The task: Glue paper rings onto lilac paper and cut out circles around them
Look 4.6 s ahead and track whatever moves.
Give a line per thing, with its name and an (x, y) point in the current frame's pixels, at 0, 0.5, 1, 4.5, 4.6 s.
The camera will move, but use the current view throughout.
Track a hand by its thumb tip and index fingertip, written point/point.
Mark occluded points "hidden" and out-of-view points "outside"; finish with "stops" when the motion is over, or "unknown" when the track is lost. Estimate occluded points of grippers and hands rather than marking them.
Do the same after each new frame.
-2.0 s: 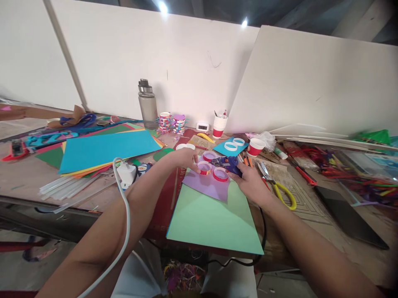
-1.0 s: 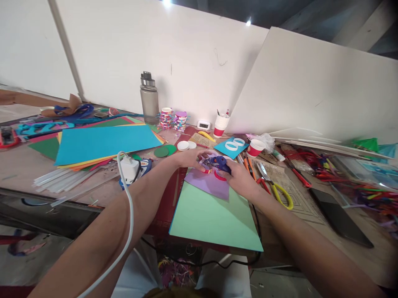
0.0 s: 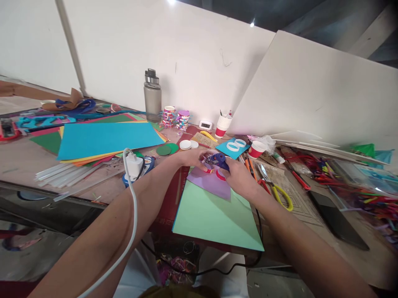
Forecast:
blue hot glue gun: (218, 161) (222, 161) (227, 161) hidden hidden
left hand: (210, 173)/(220, 156) (209, 173)/(218, 155) (209, 172)/(218, 152) (199, 161)/(199, 159) (199, 162)/(198, 160)
right hand: (223, 168)/(221, 167) (223, 168)/(221, 166) (231, 169)/(231, 170) unknown

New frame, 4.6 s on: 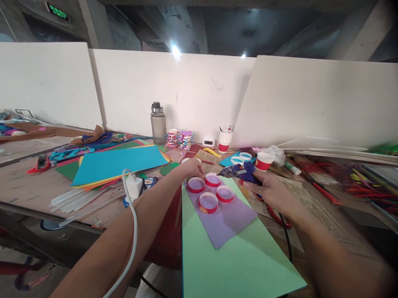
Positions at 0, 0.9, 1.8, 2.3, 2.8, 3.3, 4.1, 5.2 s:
blue hot glue gun: hidden (245, 164) (237, 181) (235, 182) (240, 181) (239, 181) (234, 190) (255, 168)
lilac paper with red rings glued on: (220, 207) (220, 192) (225, 198) stops
left hand: (203, 179)/(203, 177) (202, 167)/(199, 170) (218, 195)/(229, 181) (216, 195)/(230, 180) (218, 191)/(228, 175) (219, 184)/(224, 175) (217, 196)/(230, 181) (210, 171)/(206, 169)

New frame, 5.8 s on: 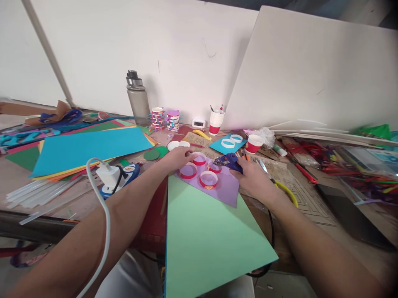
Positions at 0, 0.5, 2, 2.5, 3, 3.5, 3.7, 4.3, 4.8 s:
blue hot glue gun: (229, 161) (232, 160) (245, 152) (245, 152) (247, 151) (244, 153) (247, 155) (248, 152) (233, 160)
lilac paper with red rings glued on: (211, 180) (211, 180) hidden (212, 185) (210, 177) (208, 179) (209, 180) (206, 173) (205, 173)
right hand: (233, 170)/(233, 171) (237, 169)/(236, 169) (244, 162)/(249, 166) (244, 162)/(246, 165) (244, 163)/(243, 163) (245, 166)/(248, 168) (248, 166)/(255, 170) (249, 164)/(252, 167) (238, 169)/(238, 170)

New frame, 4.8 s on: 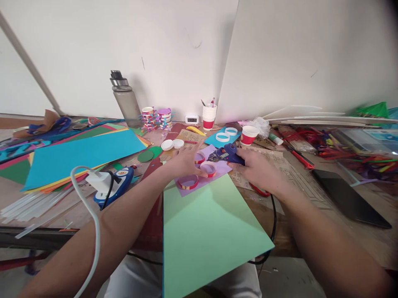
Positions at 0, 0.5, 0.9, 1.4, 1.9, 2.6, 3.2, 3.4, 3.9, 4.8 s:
blue hot glue gun: (226, 154) (220, 160) (220, 162) (220, 163) (225, 159) (223, 144) (205, 148) (205, 149) (206, 150) (211, 149)
left hand: (210, 176)/(202, 140) (210, 177)/(202, 142) (209, 178)/(202, 142) (210, 178)/(201, 142) (209, 173)/(200, 143) (197, 164)/(196, 144) unknown
right hand: (232, 163)/(233, 163) (226, 169)/(222, 167) (230, 171)/(227, 169) (231, 171)/(229, 172) (232, 167)/(230, 167) (225, 152)/(227, 153) (210, 155)/(212, 153) (211, 155)/(213, 153) (213, 156)/(215, 154) (215, 156)/(216, 155)

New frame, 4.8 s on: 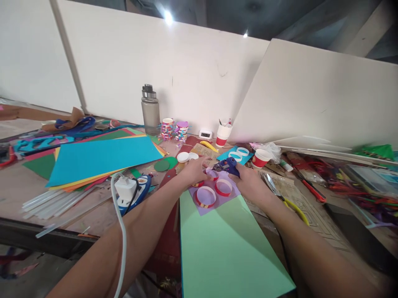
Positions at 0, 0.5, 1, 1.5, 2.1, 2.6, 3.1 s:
blue hot glue gun: (227, 166) (227, 167) (233, 165) (227, 169) (223, 174) (221, 182) (225, 183)
left hand: (212, 180)/(212, 159) (209, 168)/(209, 152) (208, 154)/(207, 158) (211, 158)/(212, 162) (206, 156)/(208, 159) stops
right hand: (231, 174)/(232, 174) (232, 175)/(228, 169) (233, 173)/(233, 172) (231, 176)/(230, 175) (228, 180)/(226, 176) (223, 187)/(220, 180) (232, 189)/(224, 179)

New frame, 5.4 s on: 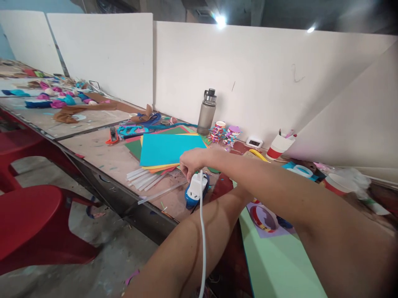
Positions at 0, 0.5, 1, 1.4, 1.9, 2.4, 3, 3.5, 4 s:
blue hot glue gun: (284, 222) (284, 222) (284, 222) (284, 222) (318, 199) (330, 170) (324, 169) (324, 170) (329, 168)
long translucent glue stick: (162, 192) (162, 191) (258, 128) (322, 198) (367, 207) outside (397, 181) outside outside
right hand: (190, 179)/(188, 178) (190, 174)/(186, 175) (262, 151)/(254, 149) (302, 223)/(307, 212) (312, 209)/(308, 201) (317, 185)/(306, 178) (304, 183)/(306, 179) outside/(359, 181) (393, 187)/(386, 186)

